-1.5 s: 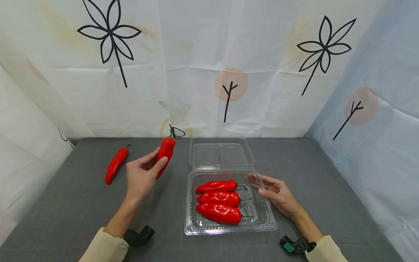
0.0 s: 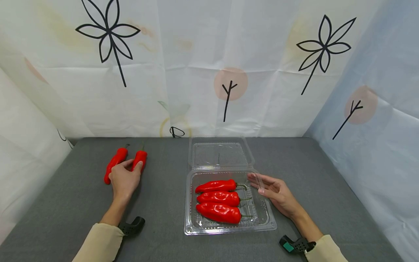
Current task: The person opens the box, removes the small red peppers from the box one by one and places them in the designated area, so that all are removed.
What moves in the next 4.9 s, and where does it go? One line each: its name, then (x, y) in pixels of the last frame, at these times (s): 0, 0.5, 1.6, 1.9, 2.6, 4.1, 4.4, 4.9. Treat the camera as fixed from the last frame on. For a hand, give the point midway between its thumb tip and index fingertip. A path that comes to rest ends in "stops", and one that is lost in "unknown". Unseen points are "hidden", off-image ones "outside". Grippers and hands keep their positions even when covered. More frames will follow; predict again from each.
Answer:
left hand: (133, 161) (131, 161) (128, 158) (127, 157) (135, 151) (194, 174) (208, 186) (223, 206)

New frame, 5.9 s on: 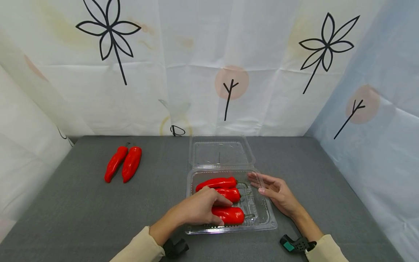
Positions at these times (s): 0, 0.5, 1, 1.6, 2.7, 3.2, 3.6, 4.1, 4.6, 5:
red pepper: (225, 215) (225, 213) (228, 203) (225, 194) (222, 183) (202, 161) (177, 148) (157, 154) (150, 159) (147, 159)
left hand: (227, 217) (229, 215) (228, 204) (224, 191) (220, 180) (197, 158) (171, 145) (153, 150) (147, 155) (144, 155)

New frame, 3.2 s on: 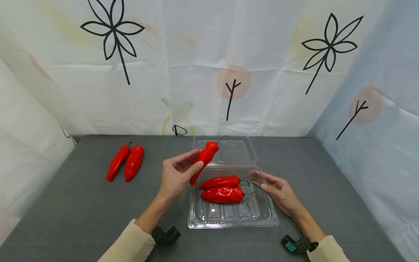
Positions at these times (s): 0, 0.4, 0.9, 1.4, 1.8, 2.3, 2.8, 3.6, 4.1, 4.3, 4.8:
red pepper: (204, 160) (179, 148) (159, 153) (152, 158) (149, 159) stops
left hand: (199, 157) (173, 145) (155, 149) (149, 155) (146, 155) (146, 154) (147, 152) (182, 152) (210, 171) (216, 177) (227, 186)

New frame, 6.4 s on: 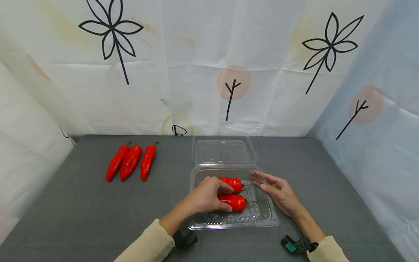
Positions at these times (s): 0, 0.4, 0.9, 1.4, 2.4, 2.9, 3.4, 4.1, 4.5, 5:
red pepper: (227, 202) (229, 204) (229, 202) (227, 193) (204, 159) (186, 151) (174, 151) (163, 155) (161, 157) (159, 158)
left hand: (232, 202) (233, 207) (233, 204) (231, 196) (205, 160) (185, 149) (171, 149) (163, 153) (159, 155) (158, 155)

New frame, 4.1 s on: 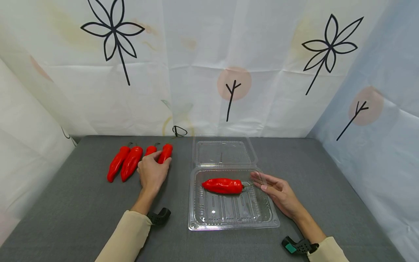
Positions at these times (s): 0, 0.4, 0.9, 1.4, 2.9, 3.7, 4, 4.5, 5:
left hand: (163, 154) (160, 155) (158, 156) (157, 155) (188, 155) (215, 174) (219, 180) (226, 185) (229, 188)

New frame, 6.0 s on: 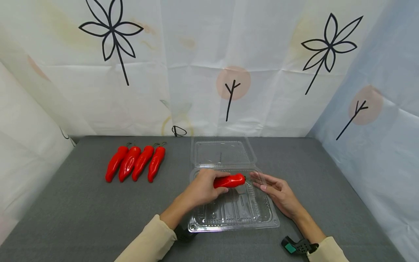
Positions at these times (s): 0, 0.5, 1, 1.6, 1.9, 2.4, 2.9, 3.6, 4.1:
red pepper: (227, 182) (226, 175) (217, 165) (191, 150) (181, 148) (174, 154) (173, 159) (174, 160) (170, 160)
left hand: (229, 184) (228, 177) (218, 166) (190, 150) (179, 148) (172, 152) (172, 158) (172, 159) (169, 157)

